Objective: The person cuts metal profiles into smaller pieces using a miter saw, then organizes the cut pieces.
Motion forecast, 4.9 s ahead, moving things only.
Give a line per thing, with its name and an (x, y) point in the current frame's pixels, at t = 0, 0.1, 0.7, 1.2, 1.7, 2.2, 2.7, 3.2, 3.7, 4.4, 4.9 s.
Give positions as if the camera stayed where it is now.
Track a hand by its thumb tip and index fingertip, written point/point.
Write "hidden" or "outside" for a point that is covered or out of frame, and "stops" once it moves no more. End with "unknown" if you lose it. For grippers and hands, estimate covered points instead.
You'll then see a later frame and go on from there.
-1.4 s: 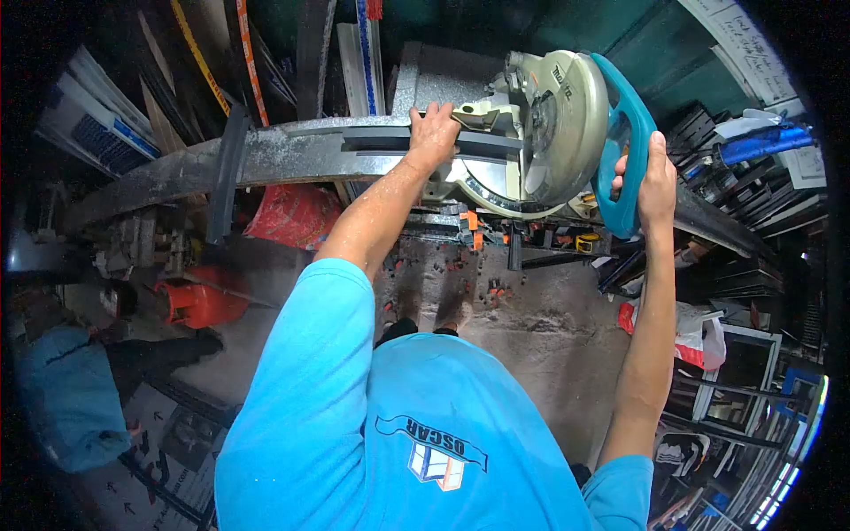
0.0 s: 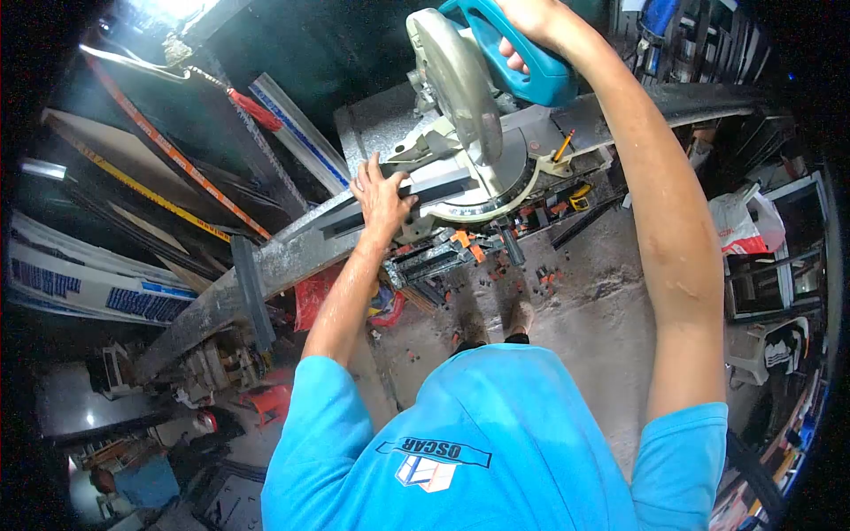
dark gray metal profile: (396, 202) (393, 188) (400, 184) (401, 183) (400, 183) (397, 186) (394, 190) (395, 190) (395, 189) (394, 189) (362, 214)
miter saw head with teal handle: (467, 80) (468, 76) (473, 78) (474, 78) (470, 78) (474, 94) (470, 110) stops
left hand: (416, 198)/(405, 181) (413, 190)/(404, 171) (420, 184)/(408, 166) (422, 185)/(408, 166) (420, 186)/(408, 169) (421, 186)/(409, 169) (419, 184)/(410, 171) (419, 184)/(410, 170) (419, 185)/(406, 171) (418, 186)/(408, 171) (383, 215)/(370, 201)
right hand: outside/(494, 28) outside/(492, 26) outside/(488, 11) outside/(489, 9) outside/(479, 21) outside/(490, 42) (526, 39)/(519, 81) (530, 45)/(522, 85) (534, 50)/(525, 89) (539, 63)/(528, 96) (522, 52)/(522, 76)

